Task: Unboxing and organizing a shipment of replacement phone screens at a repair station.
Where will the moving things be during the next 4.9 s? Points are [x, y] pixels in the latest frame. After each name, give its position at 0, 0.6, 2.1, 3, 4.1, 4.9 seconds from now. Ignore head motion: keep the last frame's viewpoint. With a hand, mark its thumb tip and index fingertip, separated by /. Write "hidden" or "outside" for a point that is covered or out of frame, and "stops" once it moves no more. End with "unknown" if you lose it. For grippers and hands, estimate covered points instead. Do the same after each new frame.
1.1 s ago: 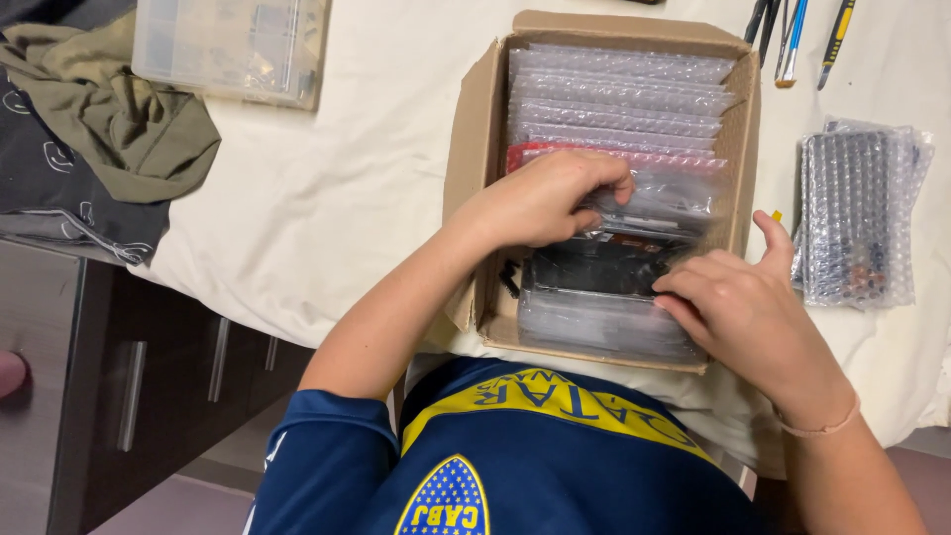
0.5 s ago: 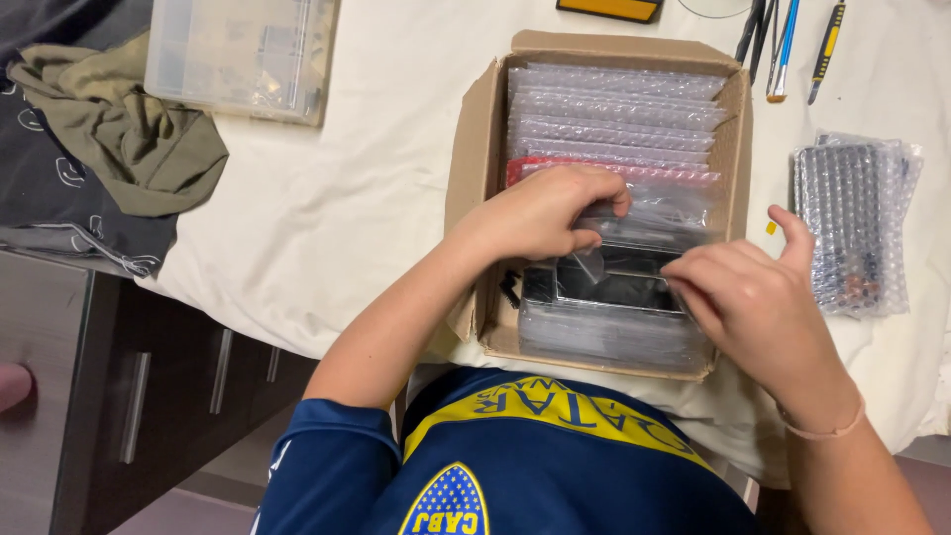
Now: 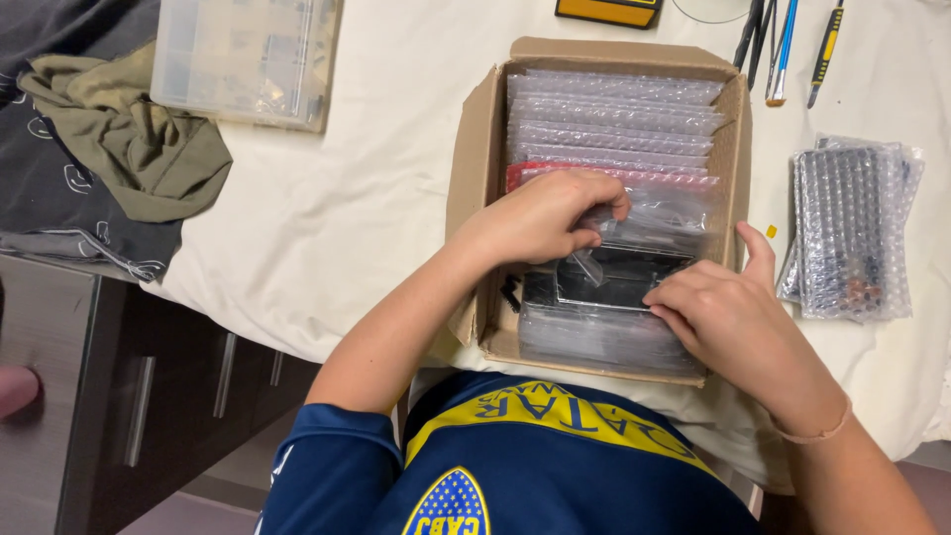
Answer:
bubble-wrapped phone screen: [841, 232] [841, 232] [841, 232] [841, 232] [841, 232] [887, 230]
left hand: [594, 242]/[616, 221] [595, 245]/[616, 222] [626, 237]/[615, 222] [629, 228]/[618, 229] [586, 174]/[614, 183] [473, 236]/[459, 181]
right hand: [654, 306]/[655, 311] [659, 270]/[647, 265] [666, 263]/[668, 270] [658, 290]/[652, 294] [639, 300]/[632, 301] [873, 268]/outside

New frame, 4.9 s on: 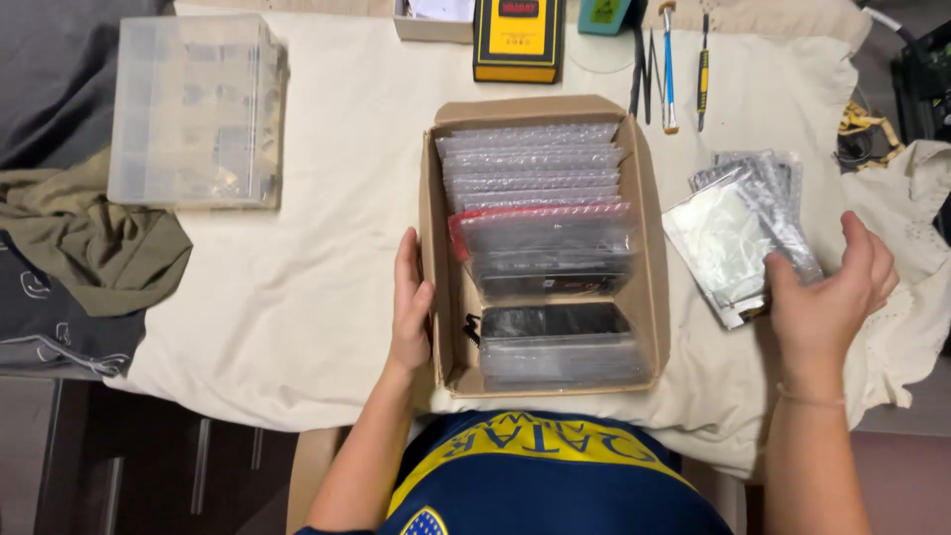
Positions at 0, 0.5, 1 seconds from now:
cardboard box of phone screens: [542, 253] [543, 261] [589, 295]
black phone screen in clear sleeve: [553, 321] [547, 326] [596, 371]
left hand: [426, 283]/[409, 235] [456, 319]/[431, 244] [465, 387]/[463, 232]
right hand: [778, 259]/[847, 219] [632, 329]/[625, 273] [722, 363]/[703, 296]

